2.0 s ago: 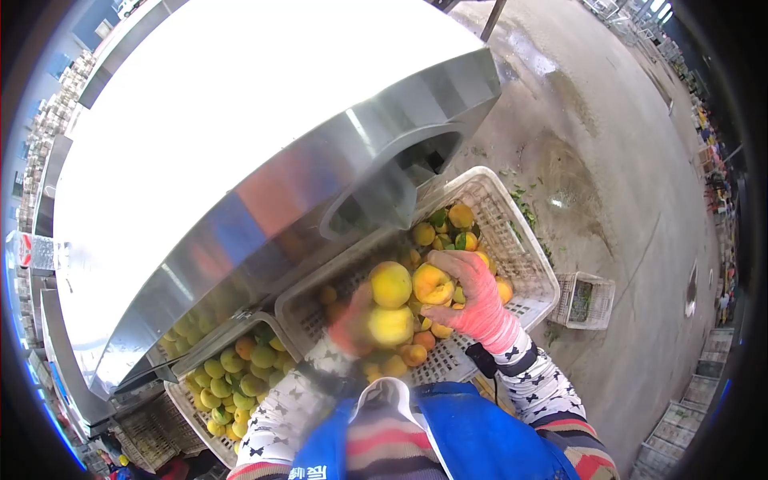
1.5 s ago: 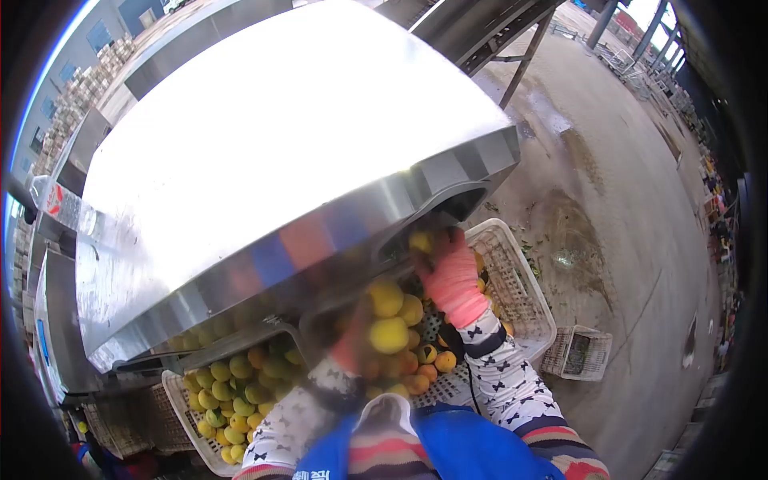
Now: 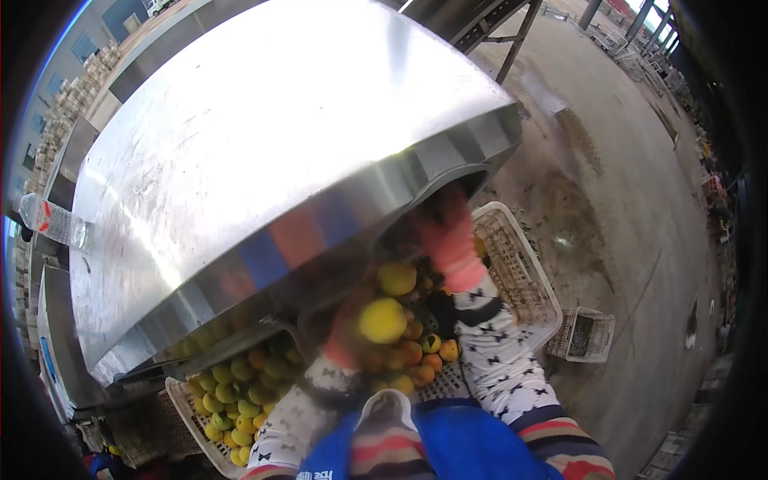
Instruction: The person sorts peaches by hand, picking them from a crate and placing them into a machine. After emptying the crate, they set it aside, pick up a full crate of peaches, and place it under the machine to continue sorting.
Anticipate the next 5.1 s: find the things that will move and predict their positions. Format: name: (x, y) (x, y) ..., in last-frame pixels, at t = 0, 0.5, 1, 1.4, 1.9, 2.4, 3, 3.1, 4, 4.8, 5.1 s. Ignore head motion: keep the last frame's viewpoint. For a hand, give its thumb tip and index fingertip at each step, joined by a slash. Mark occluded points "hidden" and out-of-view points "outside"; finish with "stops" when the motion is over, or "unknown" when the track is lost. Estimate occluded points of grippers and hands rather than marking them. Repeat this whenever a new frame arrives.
yellow-green peach: (383, 320) (397, 297) (414, 288) (418, 232) hidden hidden hidden hidden hidden hidden hidden
orange peach: hidden hidden hidden hidden hidden hidden (436, 242) (418, 236) hidden hidden hidden
yellow-orange peach: hidden hidden hidden hidden hidden hidden (421, 307) (399, 309) (369, 295) (419, 286) (429, 259)
red-blushed peach: hidden hidden hidden hidden hidden hidden (401, 333) (389, 338) (380, 336) (399, 326) (409, 322)
left hand: (397, 303)/(395, 265) (418, 305)/(406, 271) (402, 294)/(406, 264) (405, 300)/(400, 275) (419, 344)/(405, 316) (437, 315)/(439, 284) (419, 319)/(423, 301) (398, 333)/(404, 310) (323, 300)/(393, 291) (427, 323)/(425, 277) (422, 316)/(428, 285)
right hand: (407, 213)/(423, 187) (398, 212)/(413, 191) (407, 316)/(418, 256) (412, 244)/(431, 213) (449, 275)/(452, 261) (442, 299)/(444, 288) (436, 265)/(445, 215) (422, 254)/(427, 207) (444, 313)/(435, 261) (419, 318)/(420, 252) (422, 282)/(425, 233)

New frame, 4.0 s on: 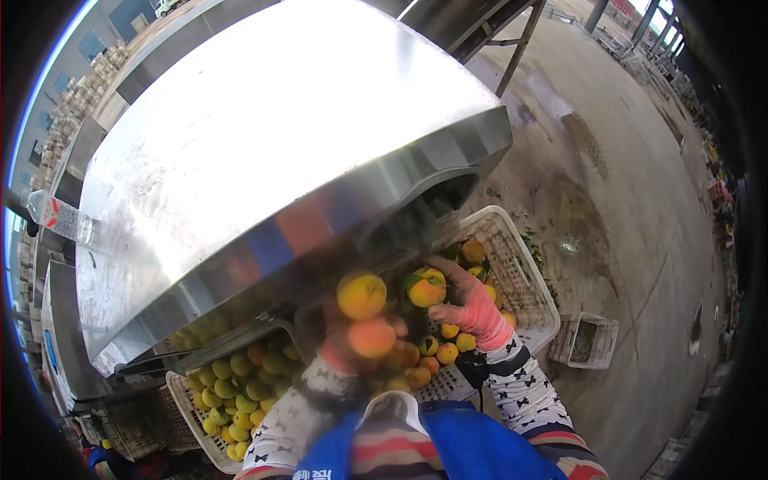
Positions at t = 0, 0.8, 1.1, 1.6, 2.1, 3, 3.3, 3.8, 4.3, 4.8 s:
yellow-orange peach: (361, 295) (407, 287) (418, 261) hidden hidden hidden hidden hidden hidden hidden
red-blushed peach: (371, 336) (387, 325) (398, 322) (384, 291) hidden hidden hidden hidden hidden hidden
yellow peach: hidden hidden hidden hidden hidden (444, 284) (460, 272) (412, 237) hidden hidden
left hand: (317, 298)/(386, 292) (415, 324)/(414, 279) (410, 317)/(419, 287) (393, 299)/(384, 281) (403, 332)/(394, 311) (419, 365)/(410, 349) (420, 361)/(409, 341) (416, 352)/(413, 327) (410, 360)/(411, 341) (382, 300)/(404, 317)
right hand: (432, 314)/(425, 263) (407, 318)/(410, 254) (410, 283)/(415, 235) (392, 228)/(420, 196) (393, 211)/(407, 193) (440, 278)/(438, 275) (479, 263)/(455, 260) (403, 250)/(422, 206) (453, 228)/(463, 211) (429, 290)/(432, 261)

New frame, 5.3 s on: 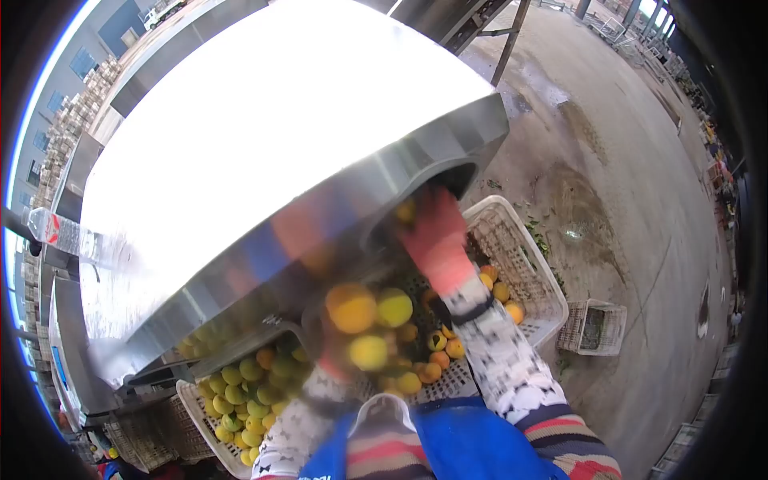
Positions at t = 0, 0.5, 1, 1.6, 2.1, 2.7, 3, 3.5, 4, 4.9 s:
large orange peach: (350, 307) (365, 295) (392, 285) (405, 209) hidden hidden hidden hidden hidden hidden
yellow-green peach: (394, 307) (421, 286) hidden hidden hidden hidden hidden hidden hidden hidden
yellow-green peach: (368, 352) (378, 351) (391, 331) (399, 322) (414, 289) (420, 282) (410, 222) hidden hidden hidden
left hand: (347, 320)/(377, 299) (324, 304)/(396, 292) (372, 288)/(388, 283) (409, 309)/(404, 284) (414, 296)/(415, 274) (420, 289)/(413, 260) (412, 304)/(412, 295) (423, 337)/(418, 322) (444, 298)/(448, 277) (418, 319)/(417, 315)
right hand: (393, 219)/(419, 178) (420, 310)/(414, 256) (385, 220)/(407, 180) (392, 219)/(415, 193) (410, 313)/(421, 265) (425, 301)/(425, 254) (407, 239)/(422, 202) (478, 254)/(479, 239) (481, 291)/(476, 271) (410, 247)/(432, 198)

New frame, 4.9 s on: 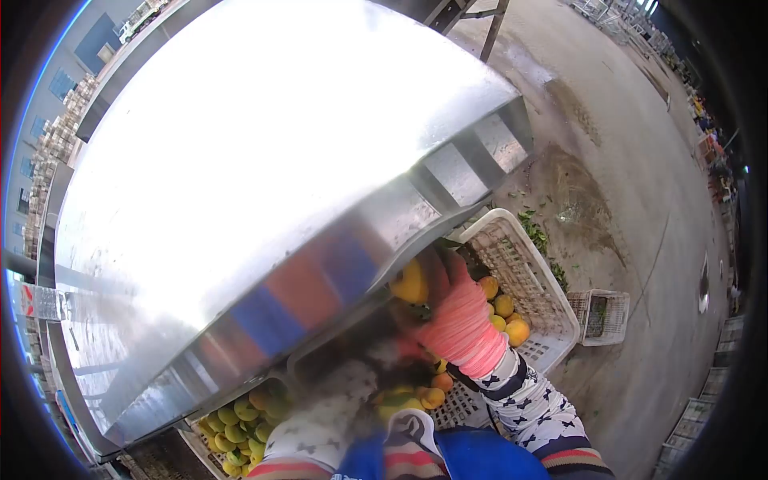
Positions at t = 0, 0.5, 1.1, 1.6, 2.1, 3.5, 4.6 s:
yellow-green peach: hidden (390, 370) (418, 349) hidden hidden hidden hidden
yellow-orange peach: hidden (356, 361) (365, 358) (383, 345) hidden hidden hidden
yellow peach: hidden (369, 403) (383, 405) (379, 384) (381, 343) hidden hidden
left hand: (416, 346)/(415, 338) (327, 371)/(378, 360) (330, 370)/(385, 342) (395, 371)/(375, 319) (397, 356)/(386, 331) (437, 403)/(432, 389) (431, 393)/(420, 385)
right hand: (399, 303)/(425, 241) (405, 300)/(439, 243) (396, 380)/(419, 318) (384, 318)/(392, 272) (384, 306)/(405, 244) (463, 313)/(470, 309) (411, 326)/(410, 298)

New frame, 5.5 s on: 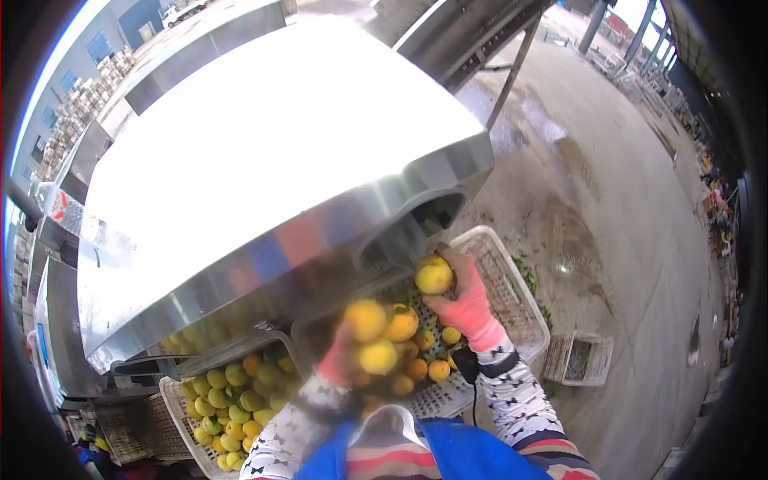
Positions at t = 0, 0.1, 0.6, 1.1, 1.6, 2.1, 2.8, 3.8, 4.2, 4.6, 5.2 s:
yellow peach: (433, 276) (412, 255) hidden hidden hidden hidden hidden hidden hidden hidden hidden
yellow-orange peach: (400, 323) (391, 324) (375, 309) (401, 299) (416, 251) hidden hidden hidden hidden hidden hidden
yellow-orange peach: (364, 320) (355, 320) (334, 308) (356, 301) (351, 296) (377, 302) (403, 302) hidden hidden hidden hidden
yellow-green peach: (378, 356) (371, 358) (359, 344) (372, 339) (366, 333) (374, 337) (380, 334) (391, 301) (400, 251) hidden hidden
left hand: (350, 326)/(395, 311) (336, 318)/(385, 309) (334, 316)/(371, 306) (349, 311)/(384, 284) (336, 304)/(370, 293) (390, 316)/(383, 294) (392, 298)/(393, 282) (390, 313)/(378, 276) (380, 321)/(383, 302) (392, 326)/(383, 314) (404, 345)/(400, 323)
right hand: (423, 298)/(439, 248) (409, 274)/(421, 225) (393, 271)/(409, 240) (396, 326)/(408, 273) (410, 276)/(424, 226) (393, 247)/(400, 214) (399, 326)/(404, 274) (394, 334)/(398, 276) (398, 268)/(409, 230) (393, 233)/(407, 200) (437, 321)/(440, 307)

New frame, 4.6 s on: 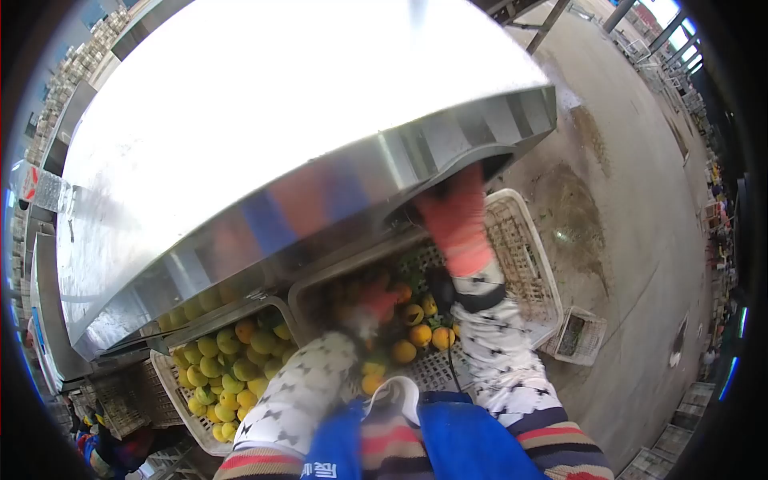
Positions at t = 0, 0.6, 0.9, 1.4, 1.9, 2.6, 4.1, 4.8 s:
red-blushed peach: hidden (450, 280) (466, 260) hidden hidden hidden hidden hidden
orange peach: hidden hidden hidden (400, 278) (428, 292) hidden hidden hidden
yellow-green peach: hidden hidden hidden (390, 303) (400, 312) (385, 282) hidden hidden
yellow peach: hidden hidden hidden hidden hidden hidden (460, 270) (438, 219)
left hand: (400, 289)/(390, 275) (410, 309)/(406, 284) (409, 317)/(407, 289) (389, 276)/(399, 276) (399, 276)/(419, 281) (428, 303)/(401, 255) (438, 325)/(434, 320) (441, 352)/(430, 327)
right hand: (420, 190)/(443, 152) (447, 285)/(451, 270) (462, 283)/(470, 231) (418, 205)/(436, 178) (429, 322)/(433, 257) (417, 221)/(432, 172) (458, 287)/(454, 253) (423, 230)/(444, 193)

